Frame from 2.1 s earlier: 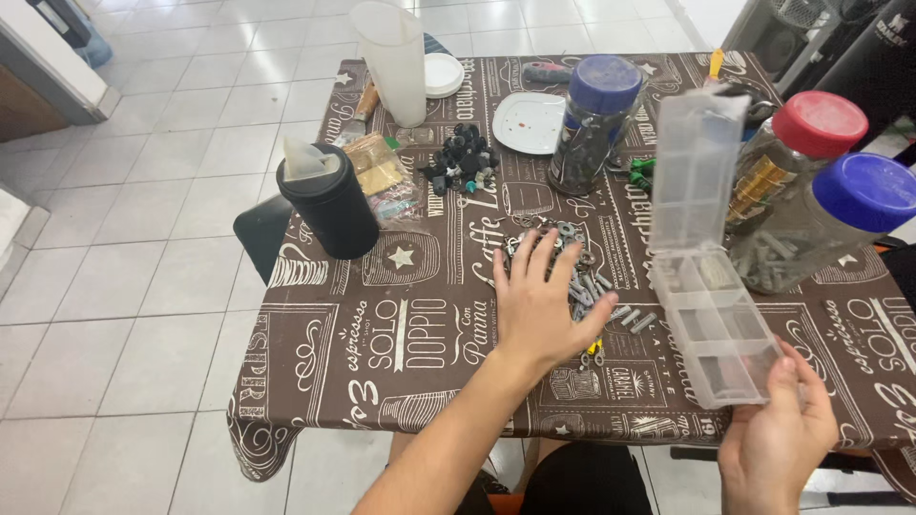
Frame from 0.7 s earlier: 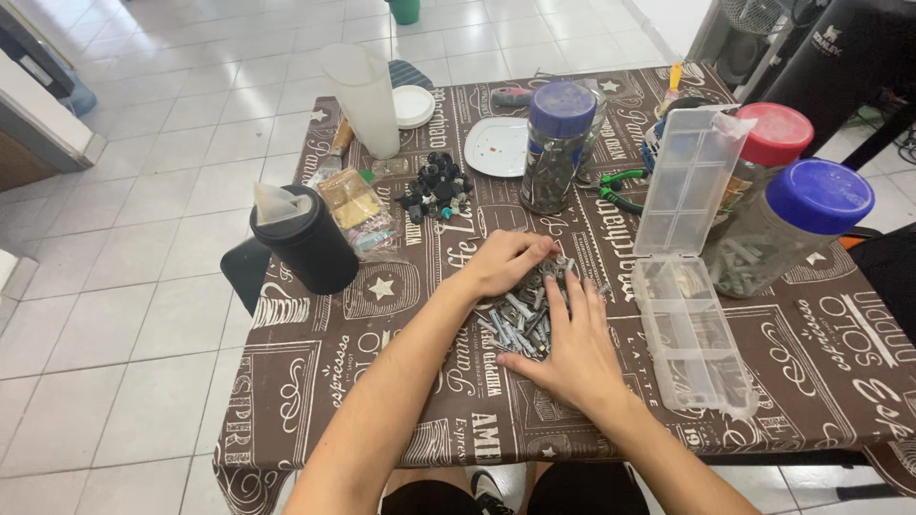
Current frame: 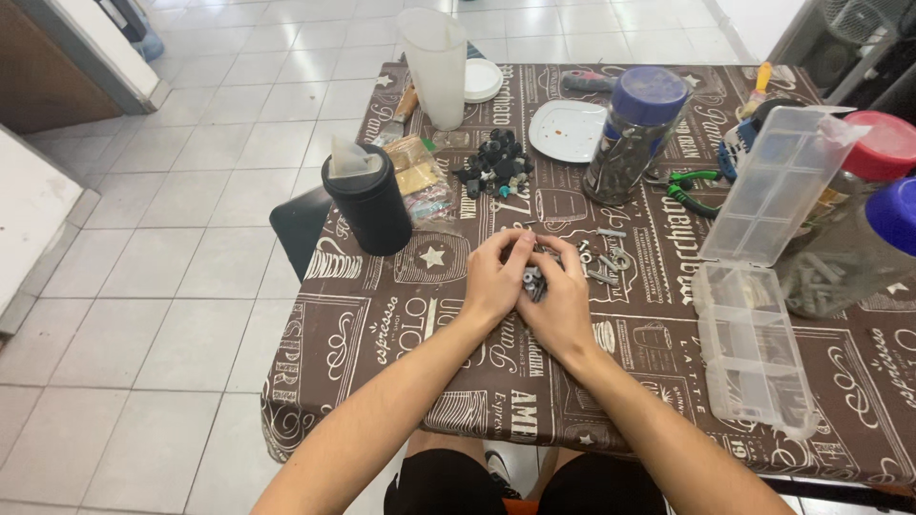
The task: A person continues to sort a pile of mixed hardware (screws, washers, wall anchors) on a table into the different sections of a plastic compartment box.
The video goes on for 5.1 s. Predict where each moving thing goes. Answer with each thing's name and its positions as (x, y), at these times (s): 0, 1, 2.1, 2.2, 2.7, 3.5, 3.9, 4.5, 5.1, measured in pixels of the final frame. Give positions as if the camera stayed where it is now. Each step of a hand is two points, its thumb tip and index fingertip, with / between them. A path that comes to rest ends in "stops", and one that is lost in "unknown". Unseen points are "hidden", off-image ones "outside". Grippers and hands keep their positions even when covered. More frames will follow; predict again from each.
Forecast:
pile of mixed hardware: (534, 280) (498, 287) (477, 286) (482, 286) (482, 277) (473, 295) (459, 305) (472, 295) (476, 291)
left hand: (531, 233)/(536, 237) (517, 313)/(484, 249) (488, 266)/(474, 219) (489, 250)/(487, 219) (469, 228)/(486, 211) (426, 218)/(485, 223) (447, 225)/(485, 229) (460, 235)/(483, 238) (456, 233)/(476, 237)
right hand: (516, 286)/(520, 258) (554, 219)/(545, 246) (483, 259)/(470, 249) (491, 252)/(475, 243) (489, 263)/(484, 237) (490, 327)/(507, 275) (480, 286)/(466, 257) (551, 341)/(541, 308) (544, 321)/(539, 306)

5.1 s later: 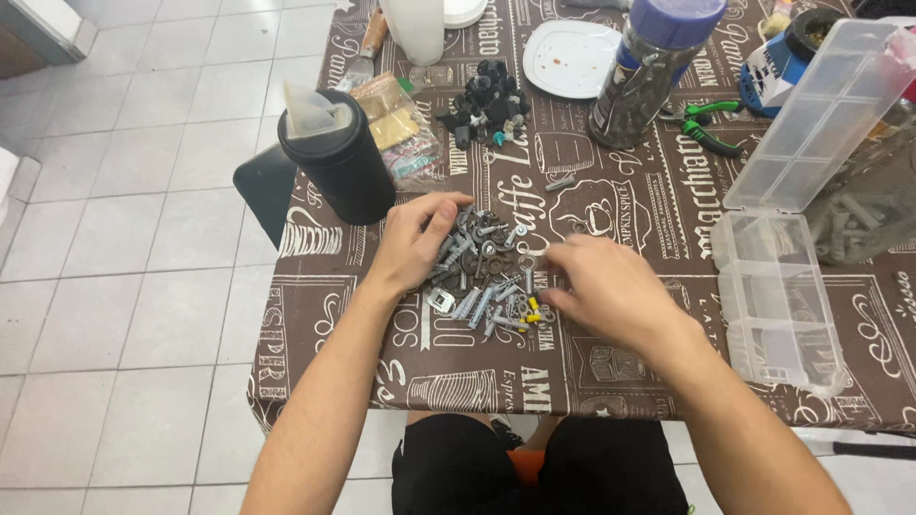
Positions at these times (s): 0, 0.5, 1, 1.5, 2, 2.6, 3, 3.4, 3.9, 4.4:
clear plastic compartment box: (767, 232) (767, 232) (767, 232) (775, 220) (633, 220) (606, 203) stops
pile of mixed hardware: (481, 269) (474, 265) (461, 276) (503, 272) stops
gray wall anchor: hidden hidden hidden hidden hidden hidden hidden (581, 213) (644, 188) (629, 214)
left hand: (451, 199)/(473, 199) (454, 191)/(462, 194) (460, 201)/(470, 203) (473, 213)/(472, 201) (469, 202)/(463, 201) (477, 210)/(472, 200) (537, 224)/(545, 224) (569, 208)/(579, 208) (579, 253)/(580, 225) (591, 270)/(583, 231)
right hand: (555, 291)/(547, 273) (520, 228)/(538, 173) (458, 243)/(469, 213) (726, 272)/(784, 231) (605, 291)/(619, 251) (634, 193)/(649, 151) (757, 165)/(674, 149) (634, 223)/(638, 180) (650, 191)/(646, 179) (640, 213)/(630, 209)

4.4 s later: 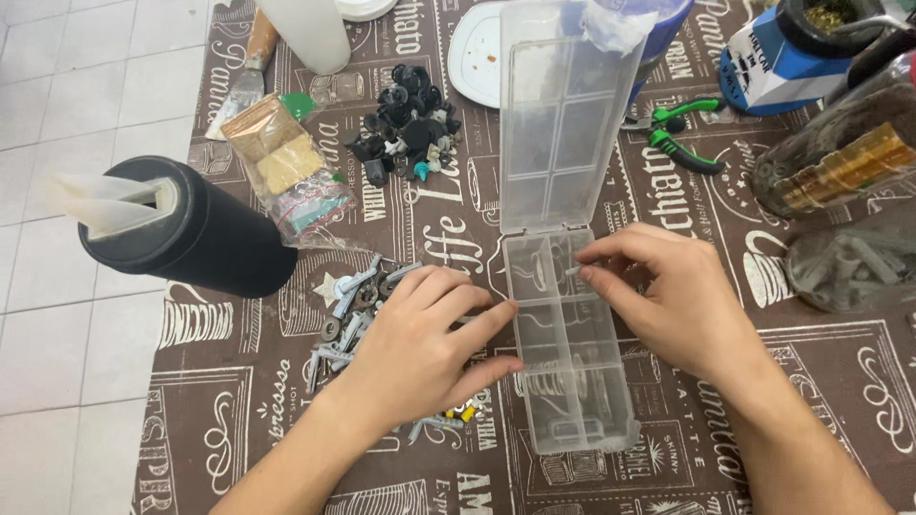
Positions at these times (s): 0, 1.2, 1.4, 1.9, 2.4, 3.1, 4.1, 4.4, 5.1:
gray wall anchor: (575, 270) (583, 311) (572, 310) (585, 290) (605, 249) (572, 273) (563, 341) (552, 319) (564, 319)
left hand: (523, 365)/(512, 309) (413, 310)/(408, 283) (410, 307)/(406, 281) (412, 305)/(405, 287) (415, 305)/(409, 288) (401, 320)/(412, 306) (430, 308)/(425, 298) (424, 298)/(418, 291) (422, 305)/(417, 295)
right hand: (588, 270)/(577, 262) (594, 326)/(576, 316) (577, 324)/(570, 316) (588, 302)/(583, 296) (616, 261)/(619, 257) (591, 281)/(588, 277) (585, 348)/(568, 336) (573, 329)/(565, 317) (601, 315)/(576, 291)

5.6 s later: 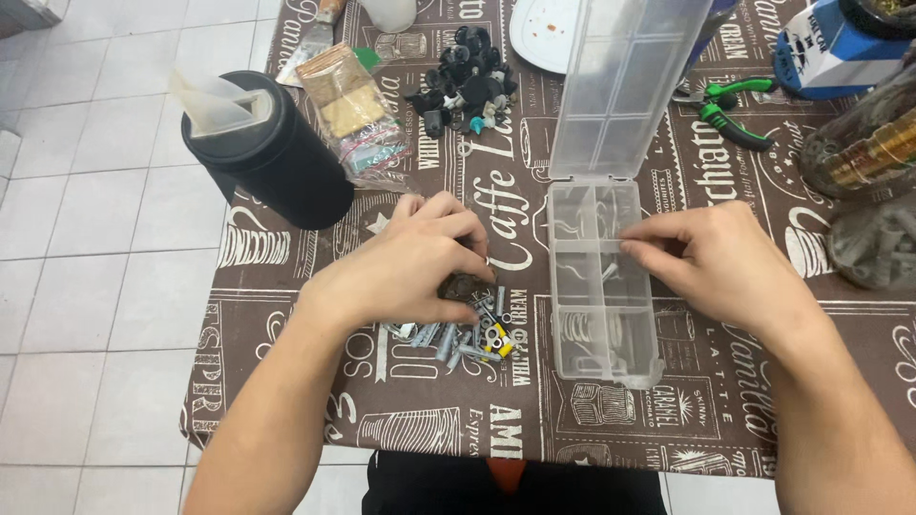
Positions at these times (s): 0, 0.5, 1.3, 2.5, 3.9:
gray wall anchor: hidden (529, 267) (617, 274) stops
left hand: (473, 328)/(488, 286) (529, 277)/(529, 266) (462, 253)/(453, 246) (460, 207)/(463, 201) (477, 224)/(486, 215)
right hand: (629, 248)/(618, 238) (596, 268)/(599, 240) (645, 251)/(627, 219) (597, 217)/(590, 213) (563, 221)/(561, 212)

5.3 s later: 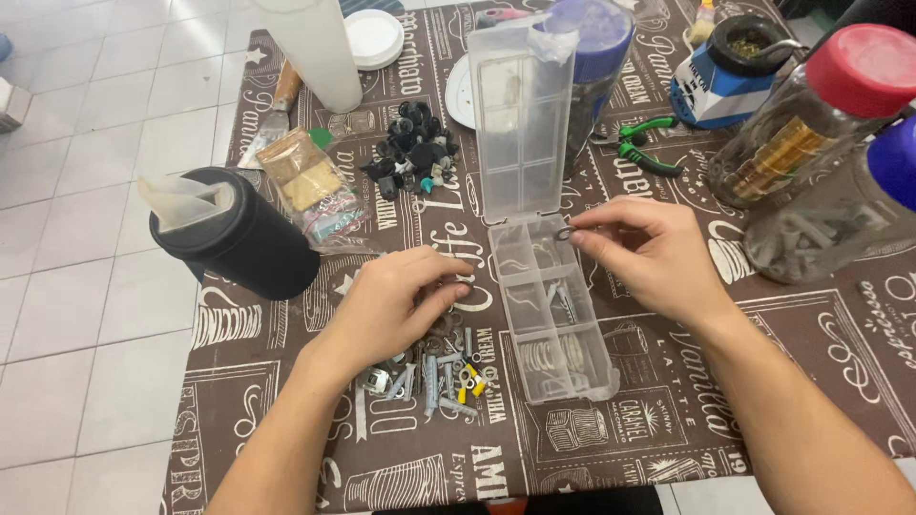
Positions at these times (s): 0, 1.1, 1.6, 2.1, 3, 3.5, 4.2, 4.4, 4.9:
metal washer: (564, 233) (536, 305) (522, 322) stops
shiny metal washer: hidden hidden hidden (497, 308) (519, 308) stops
dark metal screw: hidden hidden hidden hidden hidden (473, 311) (519, 251) (510, 267) hidden
left hand: (463, 286)/(473, 271) (461, 291)/(468, 289) (462, 293)/(470, 290) (488, 311)/(496, 306) (436, 338)/(437, 337) (465, 318)/(472, 313) (423, 268)/(433, 256) (410, 266)/(421, 241) (436, 321)/(444, 304)
right hand: (574, 237)/(570, 223) (551, 296)/(534, 300) (542, 287)/(528, 287) (530, 293)/(518, 294) (534, 312)/(520, 304) (525, 327)/(513, 305) (532, 257)/(531, 248) (526, 263)/(522, 237) (528, 290)/(529, 283)

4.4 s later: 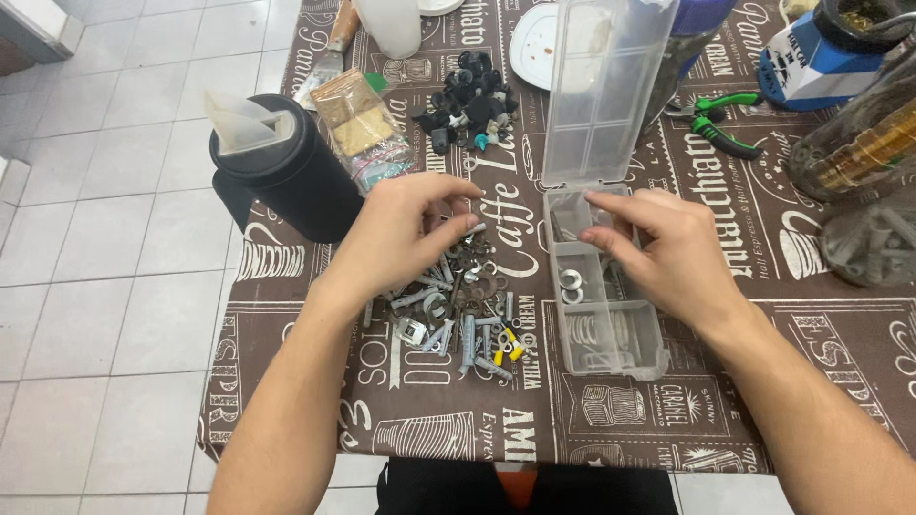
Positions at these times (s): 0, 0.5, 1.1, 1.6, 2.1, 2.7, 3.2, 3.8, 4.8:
yellow ring terminal: (510, 335) (510, 335) (507, 334) (550, 322) (638, 299) (638, 318) (617, 311) stops
yellow ring terminal: (515, 352) (515, 352) (515, 352) (515, 352) (511, 335) (515, 341) (542, 304) (630, 321) (637, 333)
yellow ring terminal: (498, 356) (498, 356) hidden hidden hidden (525, 350) (559, 337) stops
left hand: (466, 220)/(480, 195) (485, 280)/(494, 264) (494, 345)/(514, 335) (538, 327)/(532, 320) (528, 372)/(532, 336) (503, 334)/(507, 332) (536, 300)/(538, 298) (558, 317)/(553, 297) (571, 353)/(560, 336)
right hand: (586, 232)/(586, 204) (586, 258)/(588, 252) (588, 260)/(590, 255) (588, 288)/(589, 272) (650, 305)/(623, 295) (643, 328)/(620, 317) (631, 324)/(616, 306) (650, 325)/(636, 316) (607, 352)/(598, 322)

